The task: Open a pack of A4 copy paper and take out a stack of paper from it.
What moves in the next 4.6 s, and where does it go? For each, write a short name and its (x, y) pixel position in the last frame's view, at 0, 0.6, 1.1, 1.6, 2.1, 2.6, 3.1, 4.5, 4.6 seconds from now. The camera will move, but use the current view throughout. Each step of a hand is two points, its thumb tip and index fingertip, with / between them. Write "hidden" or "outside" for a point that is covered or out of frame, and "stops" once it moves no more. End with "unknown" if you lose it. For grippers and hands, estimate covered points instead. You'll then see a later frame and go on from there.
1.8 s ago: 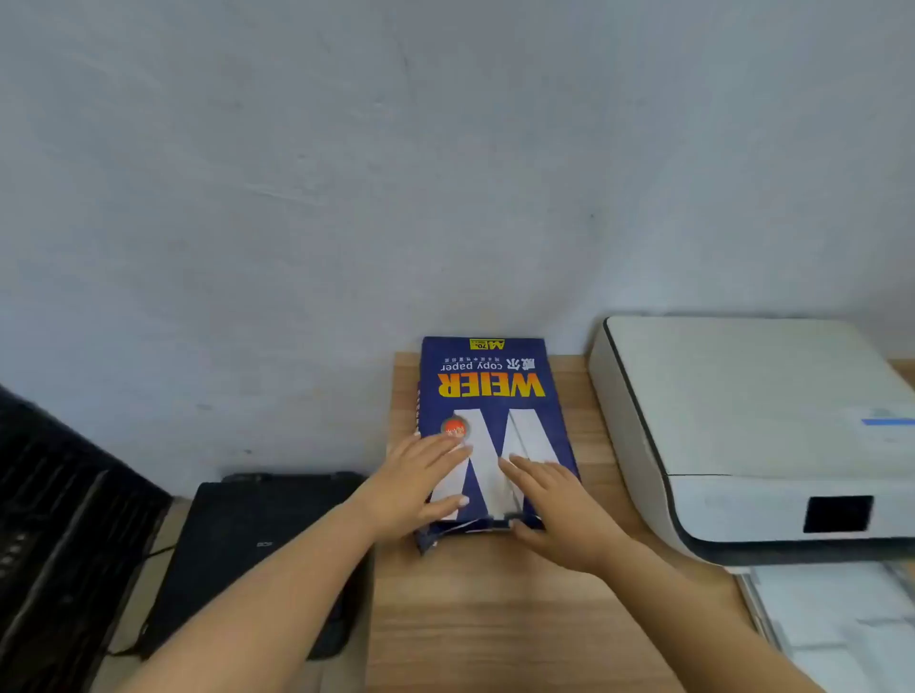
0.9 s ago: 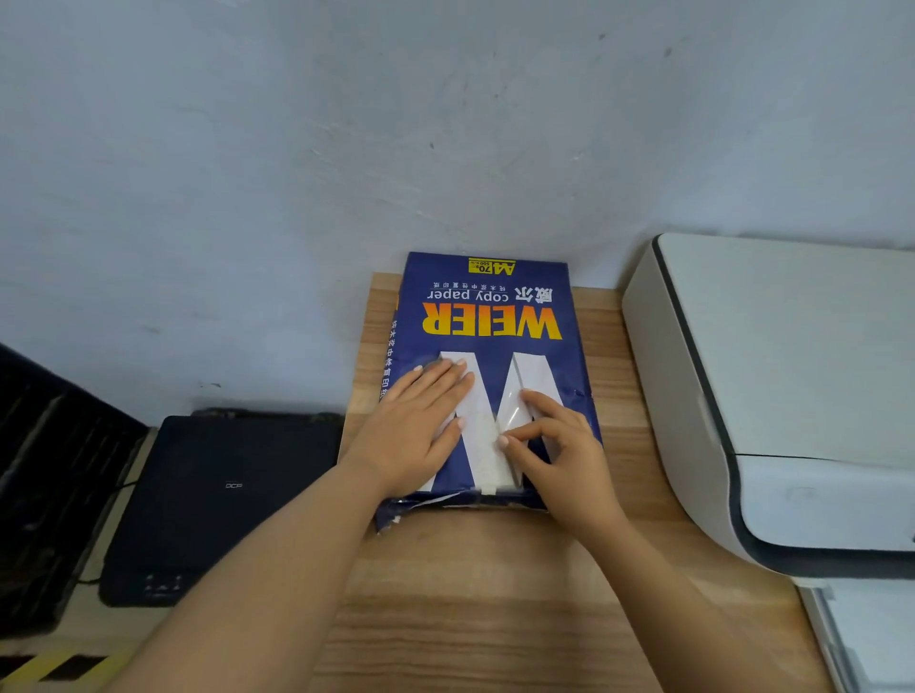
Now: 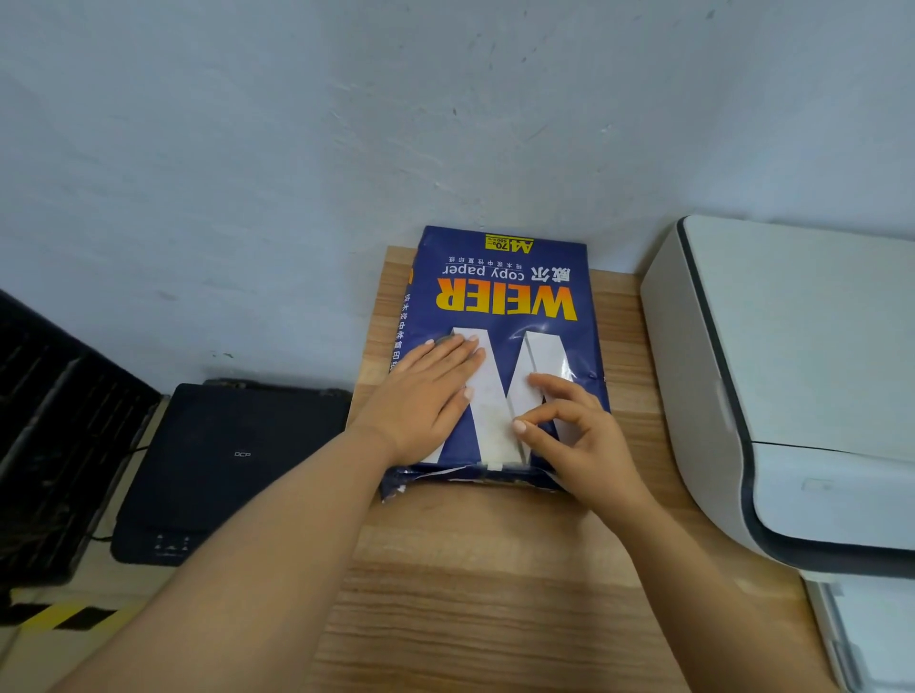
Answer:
blue pack of A4 copy paper: (500, 349) (501, 348) (498, 351) (500, 353) (499, 356) (505, 370) stops
left hand: (470, 382)/(482, 337) (471, 384)/(483, 338) (472, 384)/(482, 338) (491, 416)/(481, 339) (494, 416)/(480, 341) (502, 514)/(507, 424) (506, 487)/(508, 430) (485, 480)/(493, 436) (485, 475)/(493, 436)
right hand: (516, 427)/(517, 424) (523, 428)/(523, 427) (536, 432)/(533, 435) (522, 461)/(520, 464) (534, 483)/(528, 481) (558, 542)/(553, 566) (571, 487)/(572, 476) (545, 459)/(542, 459) (542, 469)/(540, 462)

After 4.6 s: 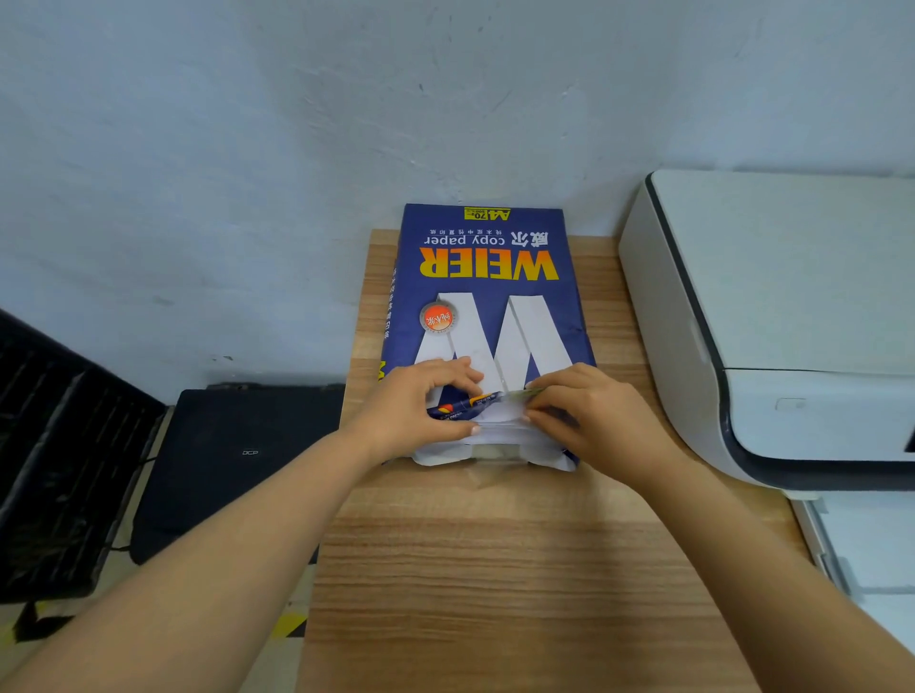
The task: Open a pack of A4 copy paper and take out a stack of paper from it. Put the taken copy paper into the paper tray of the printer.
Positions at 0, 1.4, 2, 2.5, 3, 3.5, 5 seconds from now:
blue pack of A4 copy paper: (486, 321) (487, 317) (447, 308) stops
stack of white paper: hidden (501, 457) (499, 540) (508, 582) (528, 668) (522, 454) (608, 411)
left hand: (478, 428)/(483, 391) (498, 482)/(500, 446) (501, 656)/(490, 609) (411, 549)/(410, 486) (395, 614)/(392, 552) (349, 495)/(326, 458) (404, 373)/(421, 282)
right hand: (530, 415)/(530, 412) (545, 462)/(545, 462) (596, 494)/(596, 491) (613, 570)/(602, 558) (689, 680)/(645, 616) (684, 536)/(687, 542) (848, 463)/(871, 359)

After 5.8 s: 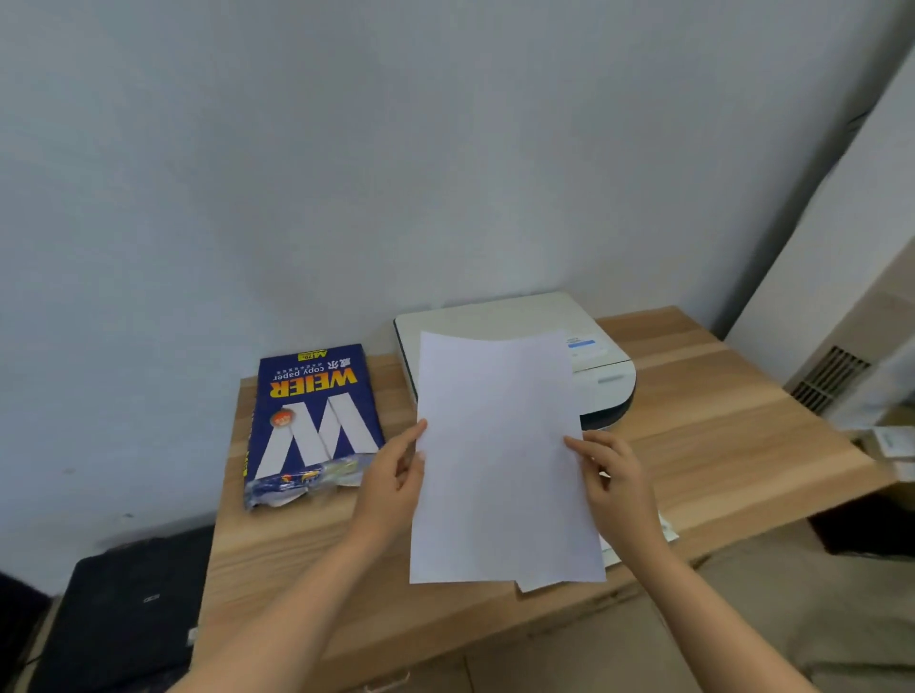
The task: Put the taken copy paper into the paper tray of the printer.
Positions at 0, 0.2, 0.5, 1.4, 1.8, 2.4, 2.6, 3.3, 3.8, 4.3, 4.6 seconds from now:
stack of white paper: (502, 457) (575, 470) (619, 479) (614, 416) (626, 464) (634, 543) (619, 531) (604, 529) (597, 511) stops
left hand: (422, 456)/(427, 424) (495, 474)/(495, 440) (542, 488)/(529, 447) (548, 421)/(535, 392) (563, 476)/(553, 442) (573, 552)/(555, 522) (562, 541)/(552, 512) (546, 550)/(547, 533) (546, 538)/(532, 506) (628, 606)/(569, 519) (600, 612)/(562, 533)
right hand: (587, 462)/(564, 442) (658, 466)/(639, 443) (700, 472)/(686, 442) (679, 404)/(668, 379) (679, 443)/(660, 418) (687, 516)/(664, 496) (675, 511)/(656, 492) (670, 514)/(647, 508) (655, 493)/(635, 471) (656, 515)/(638, 489) (654, 548)/(631, 497)

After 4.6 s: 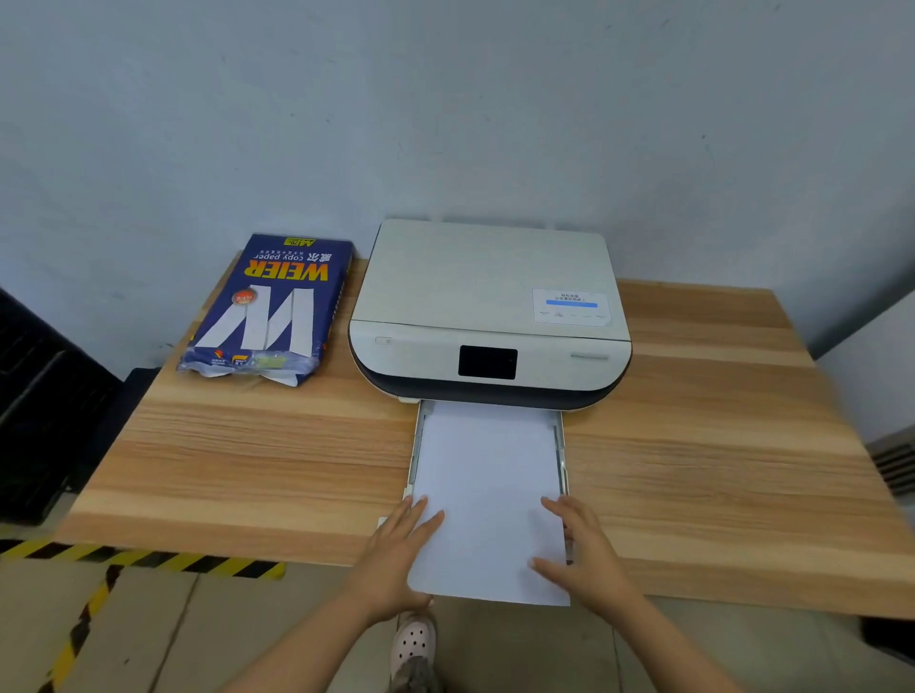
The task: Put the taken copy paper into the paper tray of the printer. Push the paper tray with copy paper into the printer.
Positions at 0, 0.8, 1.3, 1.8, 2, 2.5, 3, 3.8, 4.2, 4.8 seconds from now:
stack of white paper: (490, 494) (490, 480) (488, 468) stops
left hand: (439, 596)/(441, 504) (448, 561)/(443, 503) (444, 531)/(447, 486) (440, 520)/(443, 472) (436, 505)/(435, 457) (433, 476)/(410, 439) (418, 470)/(411, 445) (431, 477)/(414, 441) (428, 486)/(413, 441) (435, 508)/(415, 444)
right hand: (529, 562)/(540, 498) (526, 579)/(528, 504) (531, 535)/(528, 496) (528, 527)/(527, 493) (535, 509)/(538, 477) (539, 486)/(561, 460) (565, 481)/(572, 459) (563, 480)/(567, 458) (555, 492)/(564, 458) (535, 511)/(561, 459)

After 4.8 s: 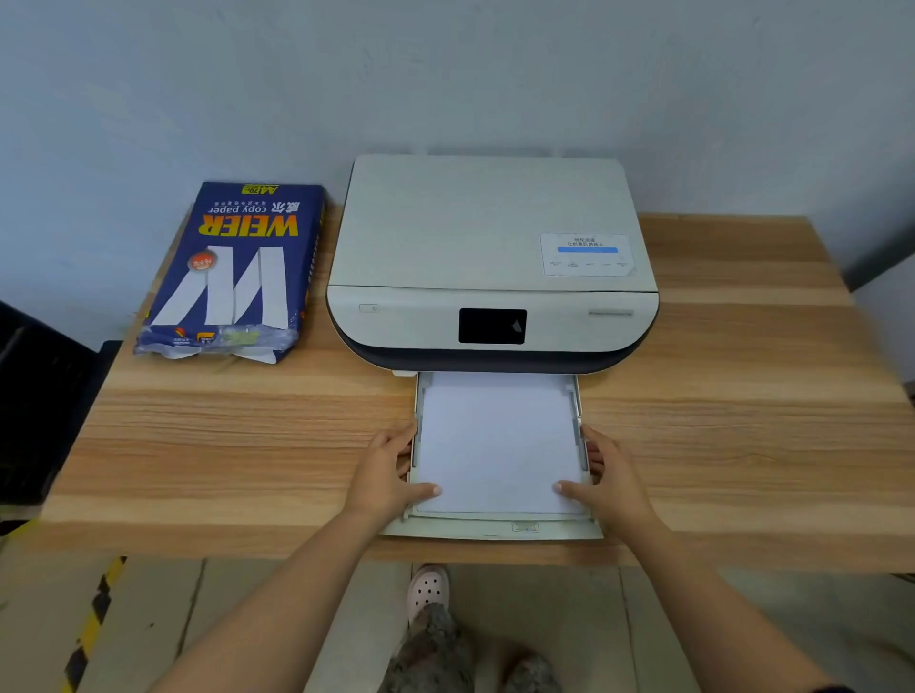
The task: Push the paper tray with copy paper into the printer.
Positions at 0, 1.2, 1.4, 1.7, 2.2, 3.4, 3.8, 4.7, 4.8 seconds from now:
stack of white paper: (499, 439) (499, 440) (499, 440) (499, 440) (499, 440) (499, 438) (499, 425) (498, 403) (497, 402)
white printer paper tray: (497, 456) (498, 455) (499, 456) (498, 455) (499, 456) (500, 455) (500, 439) (498, 414) (497, 411)
left hand: (442, 493)/(416, 422) (422, 442)/(418, 418) (415, 423)/(412, 416) (417, 424)/(415, 417) (419, 423)/(414, 418) (447, 527)/(432, 455) (448, 499)/(434, 439) (445, 447)/(433, 395) (445, 443)/(434, 391)
right hand: (552, 488)/(578, 428) (575, 446)/(583, 429) (579, 428)/(586, 424) (582, 428)/(581, 431) (581, 426)/(581, 429) (556, 534)/(562, 470) (555, 503)/(560, 452) (549, 452)/(553, 410) (549, 448)/(553, 407)

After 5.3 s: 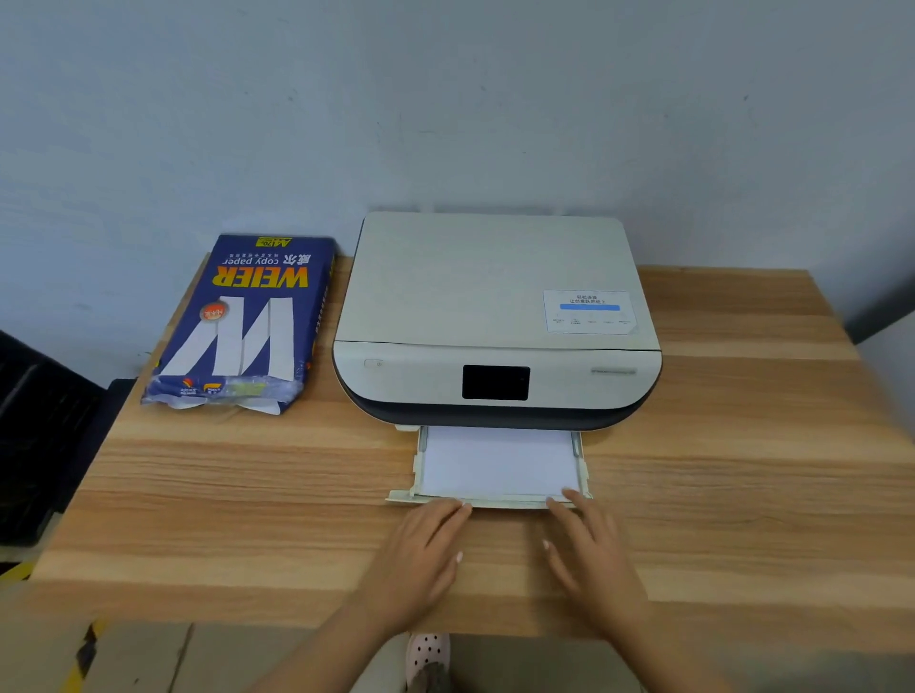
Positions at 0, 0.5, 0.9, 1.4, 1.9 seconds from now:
stack of white paper: (500, 457) (500, 447) (500, 439) (499, 434) hidden
white printer paper tray: (499, 469) (499, 456) (498, 446) (496, 439) (494, 432)
left hand: (460, 557)/(468, 507) (467, 538)/(460, 485) (467, 510)/(464, 458) (468, 503)/(462, 451) (473, 491)/(462, 440)
right hand: (547, 547)/(549, 503) (533, 526)/(543, 478) (531, 508)/(540, 453) (526, 496)/(537, 448) (522, 488)/(535, 441)

